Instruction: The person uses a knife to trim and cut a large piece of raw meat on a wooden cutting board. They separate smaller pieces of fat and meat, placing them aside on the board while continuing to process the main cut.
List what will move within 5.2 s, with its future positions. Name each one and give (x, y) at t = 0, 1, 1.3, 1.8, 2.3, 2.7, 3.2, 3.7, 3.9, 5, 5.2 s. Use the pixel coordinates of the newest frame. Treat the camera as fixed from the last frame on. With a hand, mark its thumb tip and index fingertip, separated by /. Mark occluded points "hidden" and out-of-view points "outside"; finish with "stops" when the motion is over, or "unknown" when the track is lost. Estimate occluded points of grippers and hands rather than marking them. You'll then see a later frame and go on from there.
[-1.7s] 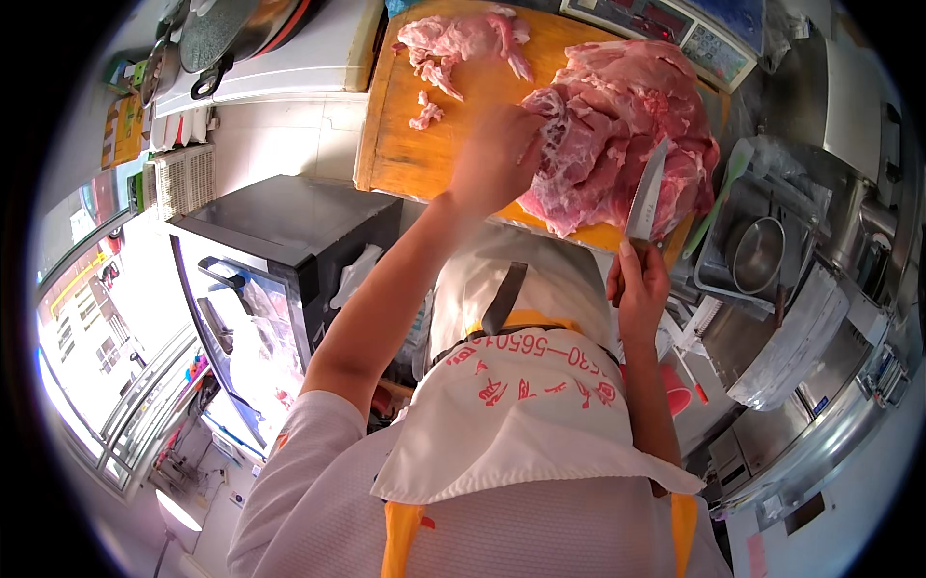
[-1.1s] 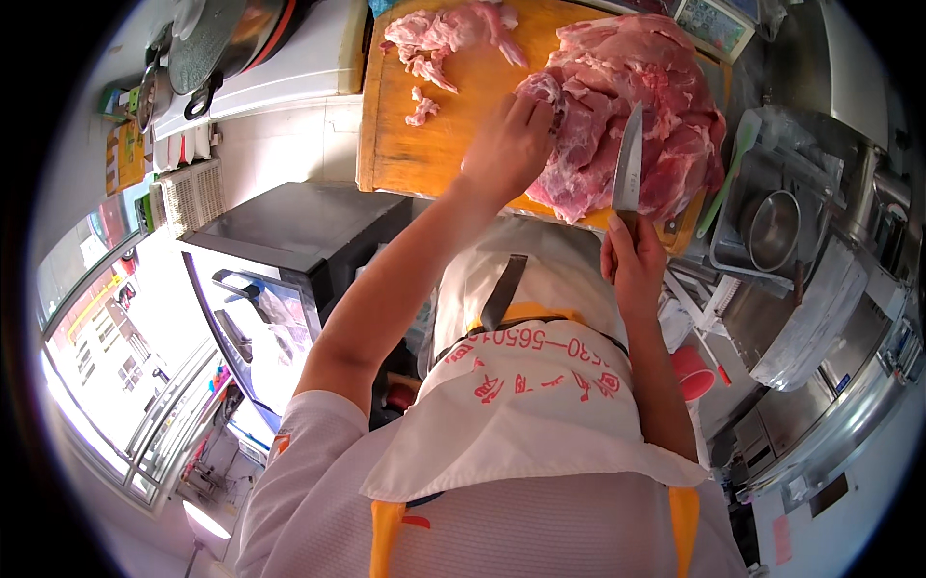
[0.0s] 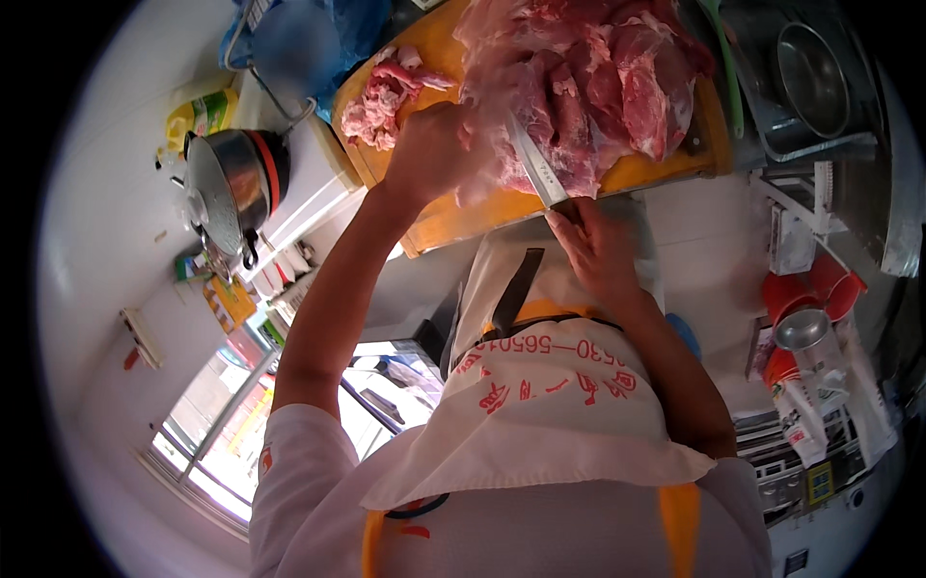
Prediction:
pointed butcher knife: (541, 173) (497, 183) (502, 169) (494, 186) (539, 189) (553, 194) (525, 178) (558, 201) (544, 168) (552, 169) (547, 161)
large cut of raw meat: (586, 84) (565, 122) (565, 121) (562, 121) (553, 112) (553, 112) (553, 112) (553, 112) (553, 112) (559, 98) (557, 94)
left hand: (479, 143)/(474, 133) (461, 128)/(454, 120) (458, 128)/(454, 125) (444, 138)/(441, 140) (402, 156)/(403, 148) (407, 176)/(419, 163) (414, 162)/(414, 149) (432, 138)/(442, 131) (480, 110)/(482, 91) (502, 110)/(498, 101) (495, 118)/(495, 111)
right hand: (555, 218)/(568, 222) (503, 223)/(514, 232) (510, 206)/(521, 216) (511, 222)/(528, 233) (544, 242)/(546, 252) (554, 244)/(551, 253) (536, 226)/(547, 231) (564, 249)/(575, 249) (557, 217)/(569, 220) (561, 215)/(575, 219) (557, 210)/(571, 209)

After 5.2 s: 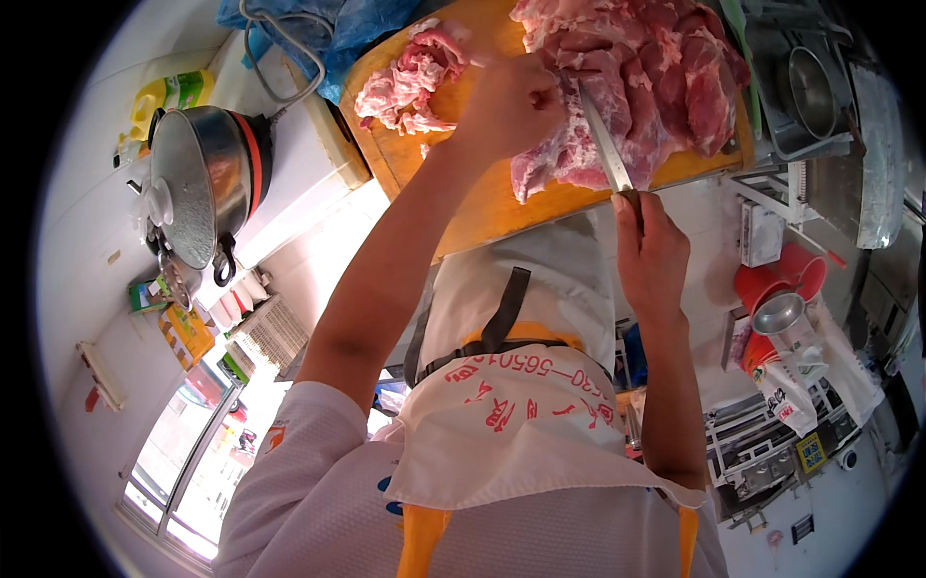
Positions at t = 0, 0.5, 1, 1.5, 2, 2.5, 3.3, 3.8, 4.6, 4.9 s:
pointed butcher knife: (608, 153) (619, 147) (621, 155) (623, 178) (626, 188) (594, 171) (575, 160) (564, 177) (585, 187) (590, 189)
large cut of raw meat: (634, 87) (631, 87) (633, 88) (635, 93) (634, 102) (630, 111) stops
left hand: (552, 105)/(551, 98) (566, 91)/(542, 72) (567, 108)/(536, 73) (566, 125)/(572, 104) (573, 120)/(564, 111) (559, 125)/(551, 116) (553, 125)/(548, 116) (539, 129)/(533, 123) (533, 135)/(521, 120) (554, 126)/(536, 117)
right hand: (621, 202)/(629, 202) (634, 190)/(643, 200) (637, 204)/(644, 215) (631, 226)/(637, 232) (634, 237)/(637, 243) (604, 214)/(609, 220) (579, 209)/(583, 216) (569, 222)/(573, 232) (591, 235)/(583, 246) (600, 237)/(591, 248)

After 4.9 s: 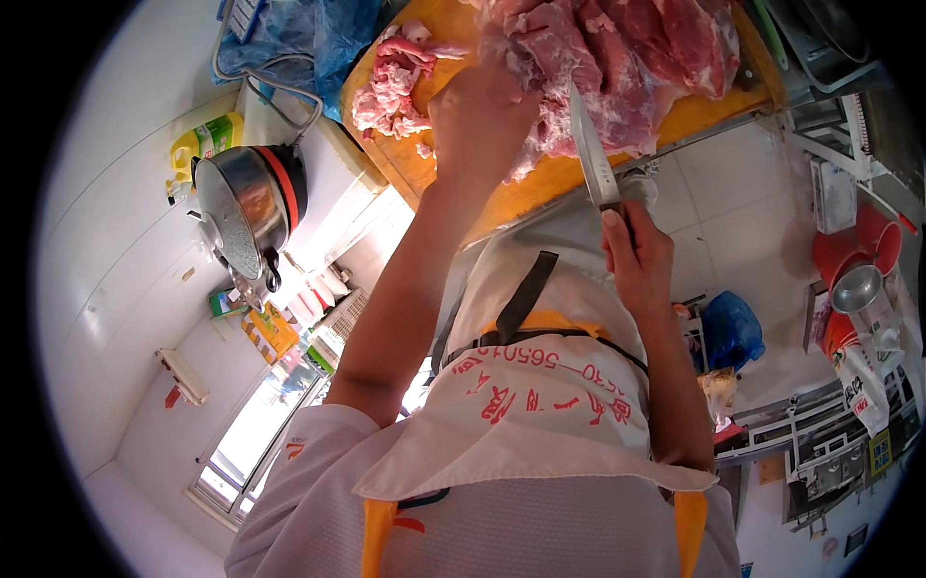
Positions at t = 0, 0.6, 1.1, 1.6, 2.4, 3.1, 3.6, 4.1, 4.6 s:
pointed butcher knife: (593, 159) (558, 133) (542, 150) (549, 163) (592, 158) (600, 171) (614, 177) (635, 185) (655, 175)
left hand: (531, 100)/(510, 95) (516, 113)/(502, 111) (498, 110)/(489, 109) (477, 109)/(464, 109) (464, 140)/(477, 139) (415, 160)/(412, 154) (489, 143)/(488, 128) (541, 143)/(551, 128) (558, 138)/(557, 133)
right hand: (610, 212)/(606, 224) (576, 180)/(578, 186) (556, 195)/(558, 204) (567, 211)/(571, 220) (606, 211)/(607, 217) (610, 222)/(606, 226) (619, 229)/(615, 232) (635, 235)/(630, 240) (660, 228)/(655, 237)

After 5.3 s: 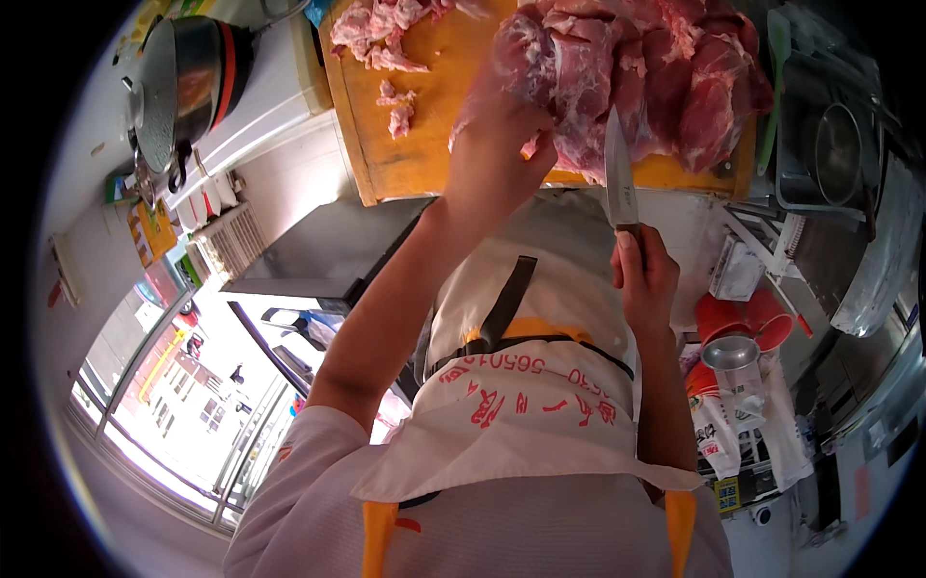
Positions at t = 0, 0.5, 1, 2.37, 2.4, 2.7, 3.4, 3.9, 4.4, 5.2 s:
pointed butcher knife: (619, 182) (604, 166) (581, 175) (612, 173) (608, 171) (581, 151) (574, 180) (577, 174) (567, 181) (565, 194)
left hand: (543, 137)/(546, 126) (548, 137)/(544, 135) (540, 144)/(539, 141) (540, 138)/(536, 136) (540, 140)/(536, 138) (541, 149)/(539, 137) (518, 147)/(517, 140) (512, 153)/(512, 145) (515, 161)/(515, 152) (509, 182)/(513, 174)
right hand: (624, 235)/(617, 238) (615, 220)/(613, 222) (594, 218)/(595, 215) (625, 224)/(616, 225) (623, 223)/(615, 225) (595, 205)/(592, 208) (591, 226)/(592, 226) (593, 231)/(595, 228) (582, 234)/(587, 229) (579, 243)/(587, 240)

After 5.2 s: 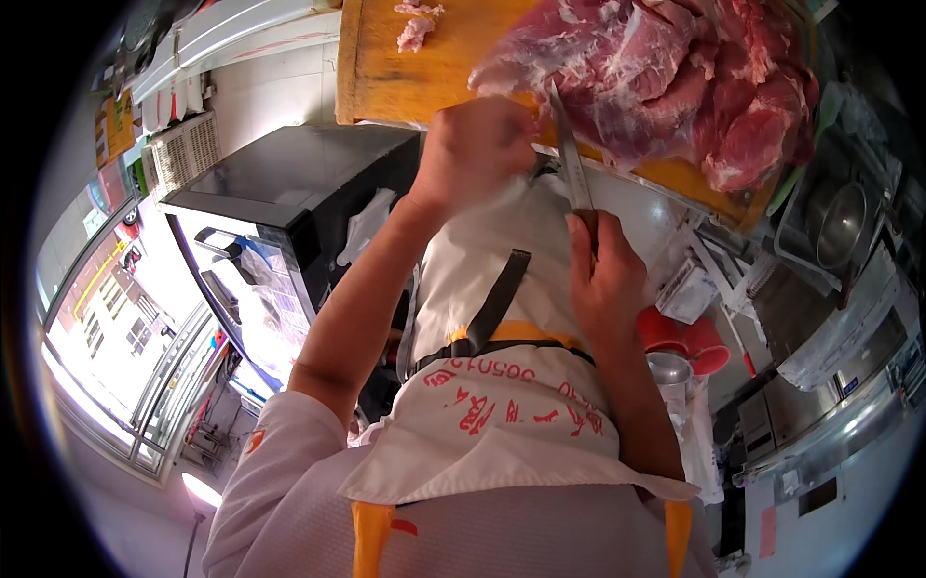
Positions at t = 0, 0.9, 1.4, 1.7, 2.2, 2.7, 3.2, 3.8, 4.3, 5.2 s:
pointed butcher knife: (573, 169) (569, 196) (578, 191) (590, 198) (617, 187) (632, 214) (668, 219) (691, 214) (729, 231) (790, 188)
large cut of raw meat: (666, 81) (672, 63) (672, 63) (672, 63) (672, 63) (672, 63) (672, 63) (672, 63) (672, 63) (685, 39)
small meat scrap: (532, 130) (407, 97) (420, 59) (423, 59) (423, 59) hidden hidden hidden hidden hidden
left hand: (515, 138)/(521, 131) (396, 107)/(408, 97) (414, 62)/(396, 75) (383, 69)/(382, 69) (382, 76)/(372, 88) outside outside outside outside (766, 97)/(776, 94)
right hand: (576, 226)/(582, 224) (574, 252)/(580, 249) (580, 249)/(582, 249) (590, 255)/(592, 254) (613, 240)/(616, 233) (622, 270)/(622, 265) (646, 272)/(642, 265) (660, 260)/(643, 263) (684, 270)/(670, 270) (768, 235)/(755, 239)

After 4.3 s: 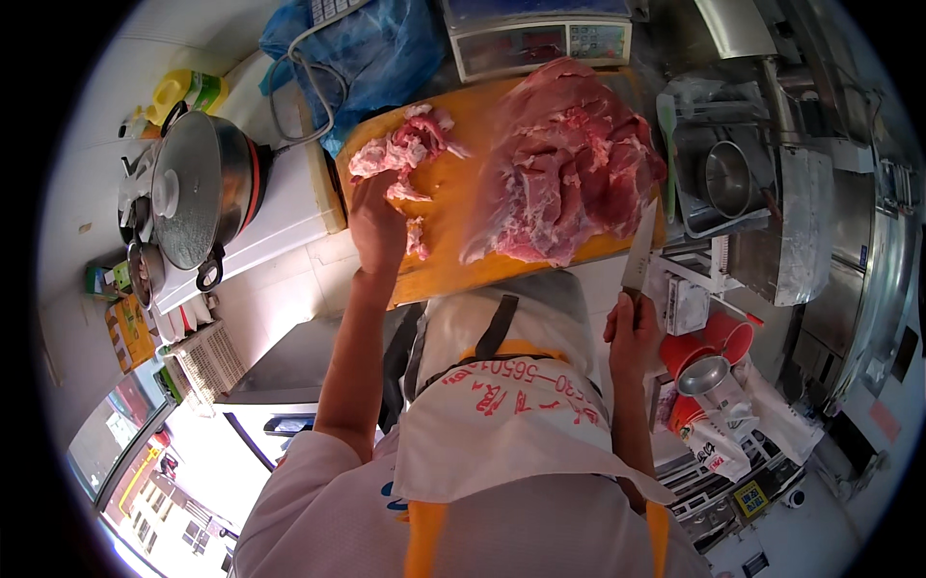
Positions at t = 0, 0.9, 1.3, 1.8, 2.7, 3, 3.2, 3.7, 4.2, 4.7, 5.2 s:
pointed butcher knife: (638, 256) (665, 197) (664, 187) (649, 160) (628, 187) (672, 226) (688, 210) (660, 188) (659, 176) (722, 244) (765, 254)
large cut of raw meat: (567, 166) (555, 156) (553, 159) (547, 164) (555, 168) (554, 160) (554, 166) (550, 154) (535, 154) (534, 152) (558, 162)
wooden-handled cleaver: (622, 94) (622, 94) (622, 94) (622, 94) (622, 94) (622, 94) (622, 94) (622, 94) (631, 151) (692, 194) (778, 215)
left hand: (381, 195)/(393, 175) (612, 163)/(616, 156) (570, 135)/(574, 109) (565, 121)/(565, 118) (558, 108)/(568, 101) (620, 210)/(605, 189) (644, 226)/(621, 198) (577, 178)/(574, 171) (521, 151)/(524, 151) (510, 158)/(516, 151) (642, 225)/(623, 214)
right hand: (624, 297)/(618, 302) (668, 237)/(663, 245) (670, 227)/(664, 241) (656, 201)/(650, 214) (642, 224)/(650, 232) (679, 265)/(674, 281) (688, 249)/(681, 264) (638, 233)/(656, 231) (633, 226)/(643, 219) (685, 279)/(688, 270) (750, 272)/(756, 283)

